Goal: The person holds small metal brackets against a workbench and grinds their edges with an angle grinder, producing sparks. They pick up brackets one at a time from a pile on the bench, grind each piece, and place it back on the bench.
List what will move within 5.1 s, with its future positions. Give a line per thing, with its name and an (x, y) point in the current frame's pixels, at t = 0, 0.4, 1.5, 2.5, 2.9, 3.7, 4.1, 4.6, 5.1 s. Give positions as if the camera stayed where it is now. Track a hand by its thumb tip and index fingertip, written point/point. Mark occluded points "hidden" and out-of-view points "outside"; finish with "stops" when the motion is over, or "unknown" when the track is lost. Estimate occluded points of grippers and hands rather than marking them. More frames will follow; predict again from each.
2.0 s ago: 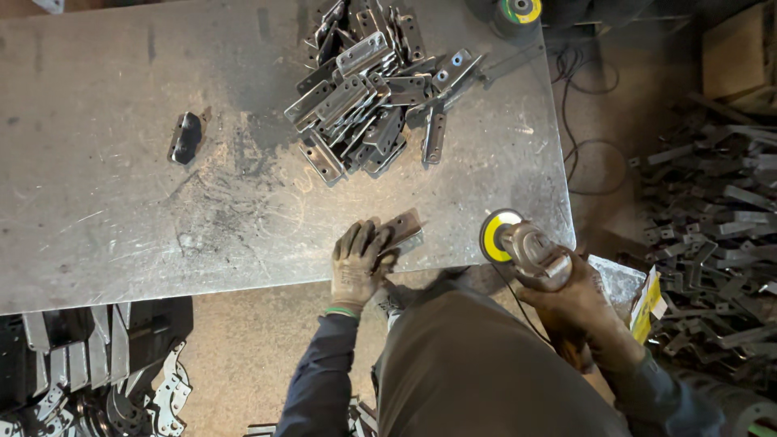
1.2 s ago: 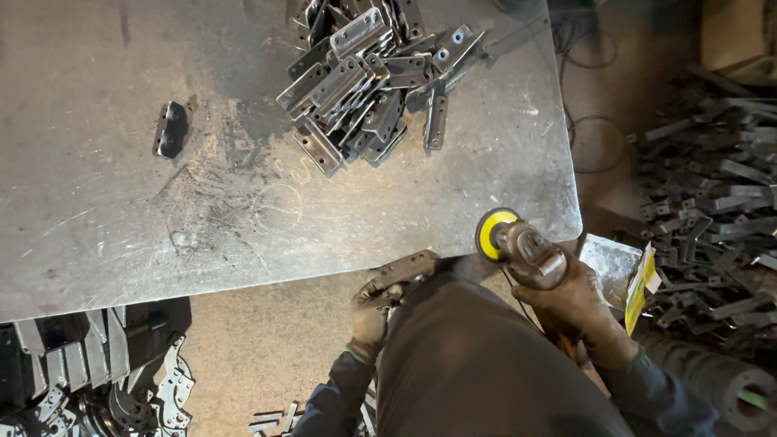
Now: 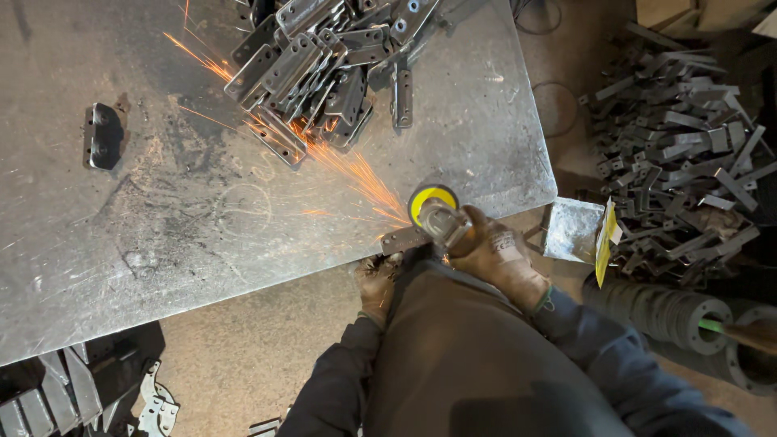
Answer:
angle grinder with yellow disc: (442, 220) (444, 222) (437, 220) (406, 233) (404, 230) (435, 207) (407, 234) (405, 225) (469, 210)
metal angle bracket with holes: (404, 240) (403, 240) (405, 241) (394, 254) (395, 252) (411, 233) (400, 251) (403, 244) (412, 231)
right hand: (452, 262)/(467, 204) (456, 264)/(466, 206) (448, 260)/(455, 207) (425, 259)/(422, 212) (424, 257)/(421, 212) (448, 246)/(447, 191) (435, 251)/(420, 215) (432, 248)/(421, 208) (489, 244)/(485, 194)

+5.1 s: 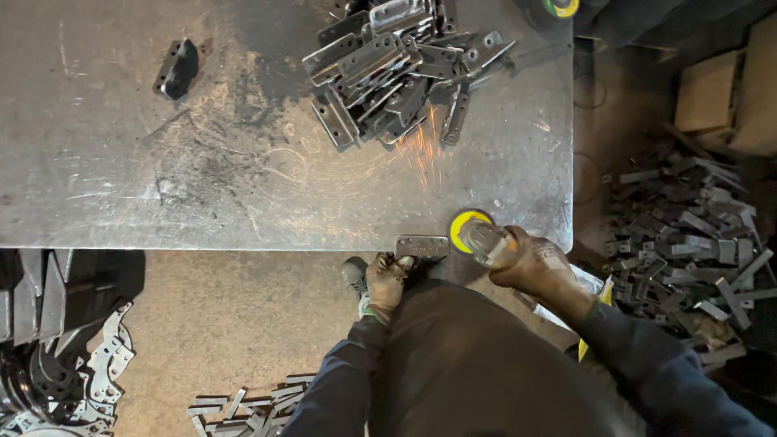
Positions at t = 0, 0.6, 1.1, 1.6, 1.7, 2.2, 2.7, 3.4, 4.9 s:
angle grinder with yellow disc: (483, 240) (441, 240) (477, 248) (458, 244) (465, 239) (468, 237) (411, 238) (504, 239) (484, 241)
metal angle bracket with holes: (421, 246) (410, 247) (419, 247) (413, 246) (415, 246) (416, 245) (399, 258) (403, 250) (412, 246)
left hand: (408, 251)/(405, 252) (408, 254)/(404, 253) (408, 250)/(401, 253) (402, 255)/(401, 242) (402, 254)/(403, 243) (401, 253)/(400, 249) (398, 253)/(401, 249) (390, 259)/(385, 248) (399, 252)/(396, 251)
right hand: (493, 277)/(501, 230) (456, 279)/(458, 233) (488, 282)/(493, 238) (471, 275)/(475, 232) (470, 274)/(477, 231) (480, 272)/(484, 228) (430, 269)/(431, 220) (497, 275)/(520, 230) (484, 280)/(497, 234)

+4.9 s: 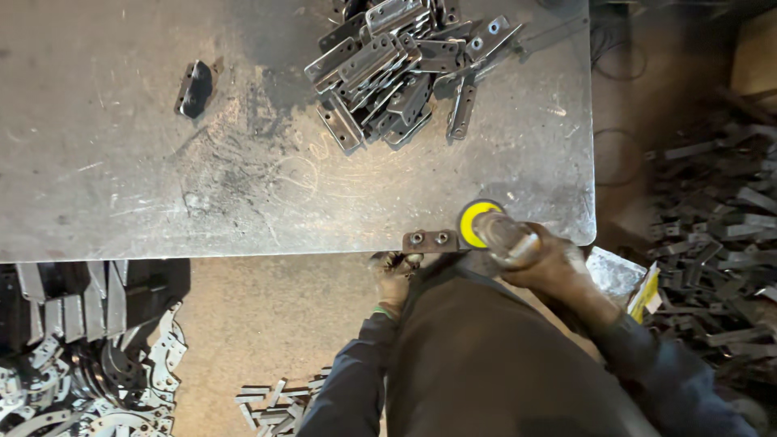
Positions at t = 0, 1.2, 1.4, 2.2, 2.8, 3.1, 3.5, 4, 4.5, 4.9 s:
angle grinder with yellow disc: (501, 235) (517, 229) (502, 235) (501, 239) (506, 239) (483, 246) (494, 245) (488, 250) (491, 249) (508, 249)
metal angle bracket with holes: (430, 242) (434, 277) (441, 277) (448, 274) (450, 276) (452, 283) (449, 281) (450, 283) (449, 283) (432, 270)
left hand: (417, 249)/(413, 248) (418, 267)/(437, 252) (420, 263)/(439, 252) (430, 266)/(446, 262) (433, 266)/(448, 272) (439, 263)/(452, 266) (445, 283)/(450, 278) (437, 286)/(441, 269) (430, 274)/(441, 270) (421, 266)/(426, 257)
right hand: (502, 275)/(516, 227) (511, 271)/(524, 221) (502, 279)/(510, 227) (498, 279)/(514, 224) (503, 281)/(515, 224) (496, 292)/(505, 227) (496, 288)/(506, 226) (497, 295)/(503, 233) (495, 289)/(507, 235) (506, 290)/(508, 244)

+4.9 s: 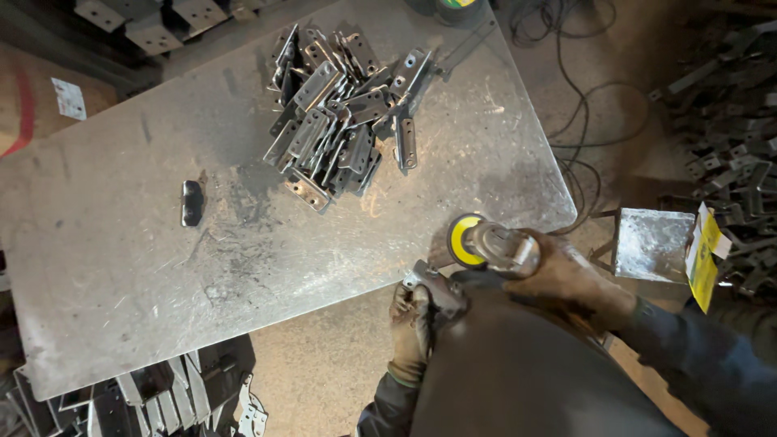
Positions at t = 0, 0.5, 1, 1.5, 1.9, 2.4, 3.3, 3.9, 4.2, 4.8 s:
angle grinder with yellow disc: (498, 248) (479, 254) (488, 261) (481, 264) (496, 257) (494, 256) stops
metal angle bracket with holes: (435, 289) (446, 293) (434, 286) (436, 294) (425, 278) (427, 277) (451, 291) (428, 272) (416, 275) (415, 278)
left hand: (423, 288)/(427, 277) (434, 305)/(432, 284) (424, 287)/(426, 281) (416, 289)/(426, 275) (423, 300)/(412, 281) (422, 299)/(414, 279) (446, 312)/(443, 295) (422, 293)/(417, 277) (414, 289)/(414, 285) (398, 285)/(409, 270)
right hand: (506, 290)/(500, 242) (489, 294)/(490, 233) (501, 302)/(500, 235) (497, 305)/(494, 237) (509, 301)/(492, 252) (510, 302)/(494, 264) (509, 295)/(494, 253) (501, 297)/(495, 243) (499, 297)/(501, 234) (499, 296)/(492, 237)

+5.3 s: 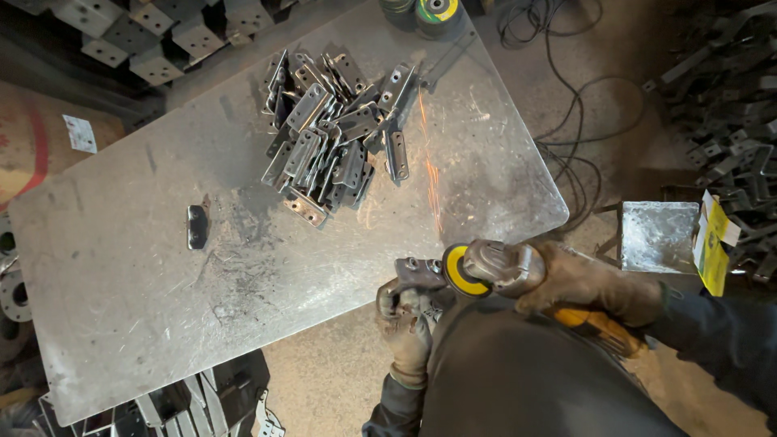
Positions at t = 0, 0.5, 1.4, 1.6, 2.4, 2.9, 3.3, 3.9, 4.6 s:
angle grinder with yellow disc: (499, 267) (503, 240) (492, 239) (479, 237) (481, 243) (504, 238) (468, 222) (438, 225) (438, 222)
metal angle bracket with holes: (420, 274) (412, 267) (430, 273) (431, 273) (422, 272) (411, 254) (418, 249) stops
left hand: (411, 295)/(407, 281) (415, 295)/(408, 276) (423, 292)/(422, 283) (425, 292)/(422, 281) (416, 299)/(412, 288) (413, 275)/(406, 261) (420, 280)/(416, 259) (428, 277)/(418, 260) (427, 278)/(419, 256)
right hand: (518, 312)/(497, 273) (511, 280)/(496, 243) (498, 279)/(503, 231) (486, 274)/(496, 219) (488, 281)/(503, 224) (507, 276)/(513, 232) (485, 262)/(491, 204) (462, 259)/(456, 208) (460, 255)/(455, 210)

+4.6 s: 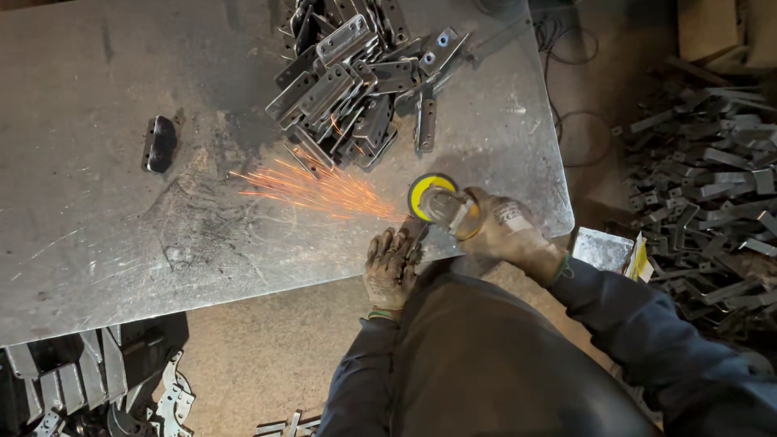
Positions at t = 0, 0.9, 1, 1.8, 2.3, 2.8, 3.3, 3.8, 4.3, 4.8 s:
angle grinder with yellow disc: (444, 208) (439, 212) (441, 206) (441, 231) (436, 231) (432, 231) (431, 233) (430, 231) (428, 233) (447, 201)
metal angle bracket with holes: (412, 237) (410, 241) (412, 235) (415, 253) (414, 251) (414, 251) (414, 256) (413, 253) (411, 256) (412, 229)
right hand: (461, 245)/(463, 200) (453, 245)/(454, 197) (456, 245)/(458, 199) (457, 271)/(457, 218) (449, 261)/(455, 214) (447, 258)/(448, 222) (448, 261)/(450, 221) (446, 264)/(448, 219) (446, 265)/(449, 221) (459, 240)/(467, 193)

